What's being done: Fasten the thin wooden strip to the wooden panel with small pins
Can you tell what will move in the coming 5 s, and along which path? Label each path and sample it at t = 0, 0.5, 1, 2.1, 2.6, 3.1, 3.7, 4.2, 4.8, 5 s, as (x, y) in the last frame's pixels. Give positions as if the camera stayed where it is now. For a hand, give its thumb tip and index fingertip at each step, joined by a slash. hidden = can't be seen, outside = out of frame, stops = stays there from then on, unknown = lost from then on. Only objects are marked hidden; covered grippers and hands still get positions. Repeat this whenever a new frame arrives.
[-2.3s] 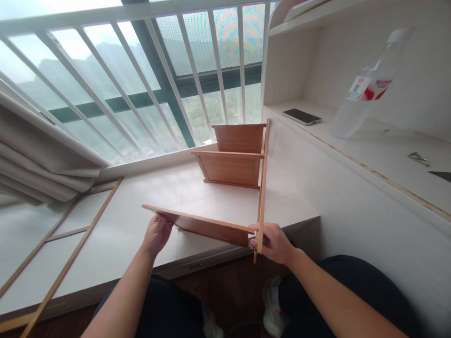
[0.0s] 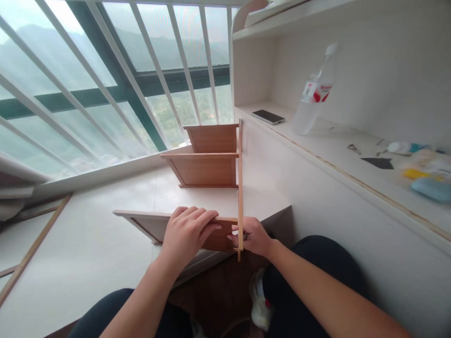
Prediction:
loose wooden shelf panel: (180, 229) (163, 231) (160, 229) (169, 235) (168, 235) (170, 235) (172, 233) (171, 236) (177, 242) (180, 237)
small metal screw: hidden hidden hidden (354, 151) (306, 177) (251, 234) (246, 233) stops
left hand: (220, 224)/(218, 219) (218, 227)/(221, 219) (215, 226)/(217, 218) (221, 233)/(220, 228) (221, 233)/(222, 225) (221, 233)/(223, 224) (222, 232)/(224, 224) (228, 236)/(228, 222) (253, 247)/(248, 215) (251, 242)/(247, 216)
right hand: (226, 239)/(234, 238) (308, 192)/(303, 191) (361, 150)/(365, 152) (356, 154)/(361, 153) (312, 179)/(314, 176) (258, 235)/(260, 235) (251, 233)/(250, 234) (251, 231)/(250, 232) (251, 232)/(249, 232) (250, 234)/(247, 231)

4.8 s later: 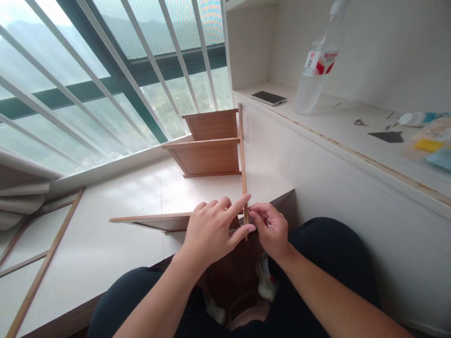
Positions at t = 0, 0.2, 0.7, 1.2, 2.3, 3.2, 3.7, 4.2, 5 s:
loose wooden shelf panel: (180, 223) (183, 218) (187, 215) (187, 215) (189, 214) stops
metal hex key: hidden hidden hidden (255, 213) (269, 214) (264, 213) stops
left hand: (252, 225)/(247, 197) (251, 221)/(247, 197) (251, 221)/(247, 197) (252, 221)/(247, 197) (253, 221)/(247, 196) (254, 221)/(247, 197) (254, 221)/(248, 197) (254, 223)/(252, 208) (254, 223)/(252, 208)
right hand: (251, 212)/(249, 212) (250, 214)/(247, 211) (253, 216)/(252, 209) (253, 212)/(249, 211) (267, 216)/(264, 214) (269, 206)/(269, 231) (269, 205)/(270, 229) (267, 209)/(264, 217) (266, 212)/(260, 213)

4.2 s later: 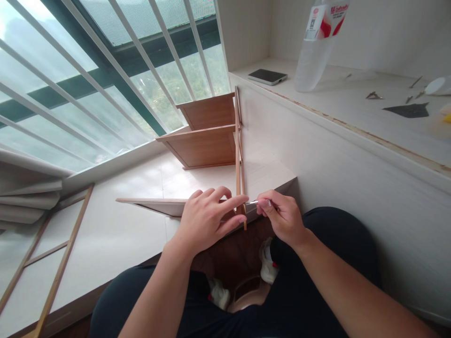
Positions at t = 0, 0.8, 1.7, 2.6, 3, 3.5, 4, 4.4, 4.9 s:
right hand: (260, 201)/(257, 209) (259, 204)/(253, 205) (263, 197)/(264, 219) (259, 206)/(254, 211) (259, 202)/(260, 222) (261, 200)/(262, 224) (271, 195)/(269, 217) (258, 207)/(255, 214) (266, 204)/(258, 207)

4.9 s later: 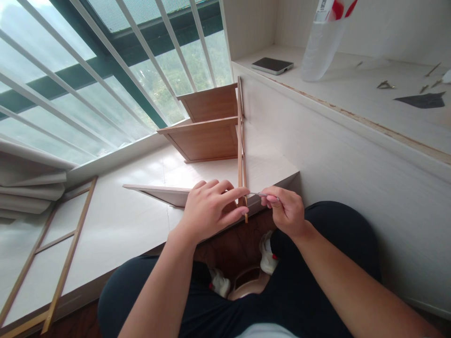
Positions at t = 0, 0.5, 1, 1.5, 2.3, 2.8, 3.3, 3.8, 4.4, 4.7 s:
metal hex key: (261, 195) (260, 197) (260, 197) (260, 197) (261, 197) (262, 195) (255, 204) (260, 196) stops
right hand: (267, 197)/(259, 199) (264, 198)/(254, 200) (267, 198)/(253, 198) (265, 199)/(254, 199) (264, 198)/(252, 195) (262, 197)/(252, 196) (258, 193)/(258, 214) (261, 195)/(255, 199) (263, 199)/(252, 197) (263, 199)/(251, 196)

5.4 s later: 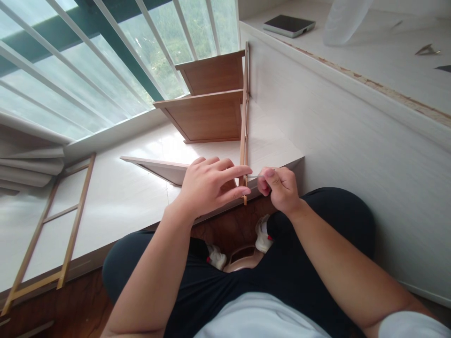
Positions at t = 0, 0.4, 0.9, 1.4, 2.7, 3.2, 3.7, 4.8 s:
right hand: (265, 171)/(266, 194) (266, 173)/(263, 187) (263, 177)/(258, 185) (263, 175)/(260, 189) (260, 180)/(253, 181) (260, 175)/(260, 190) (260, 179)/(261, 185) (263, 173)/(272, 191)

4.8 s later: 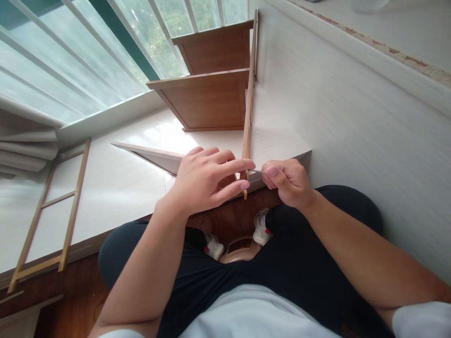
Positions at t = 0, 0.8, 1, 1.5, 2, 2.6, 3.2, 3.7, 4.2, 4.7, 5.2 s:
loose wooden shelf panel: (177, 163) (178, 163) (177, 164) (177, 164) (178, 165) (177, 165) (180, 165) (188, 168) (188, 168) (188, 168) (181, 164)
left hand: (252, 185)/(251, 168) (248, 181)/(251, 169) (247, 178)/(251, 168) (247, 178)/(251, 169) (247, 177)/(251, 168) (247, 177)/(251, 167) (247, 179)/(252, 161) (173, 171)/(166, 171) (130, 214)/(114, 192) (227, 187)/(234, 179) (253, 169)/(253, 173)
right hand: (268, 169)/(276, 189) (263, 175)/(266, 184) (266, 171)/(267, 182) (266, 171)/(267, 180) (267, 171)/(268, 179) (265, 175)/(262, 180) (270, 164)/(271, 187) (261, 170)/(265, 182) (268, 171)/(270, 182) (263, 172)/(266, 183) (262, 170)/(265, 181)

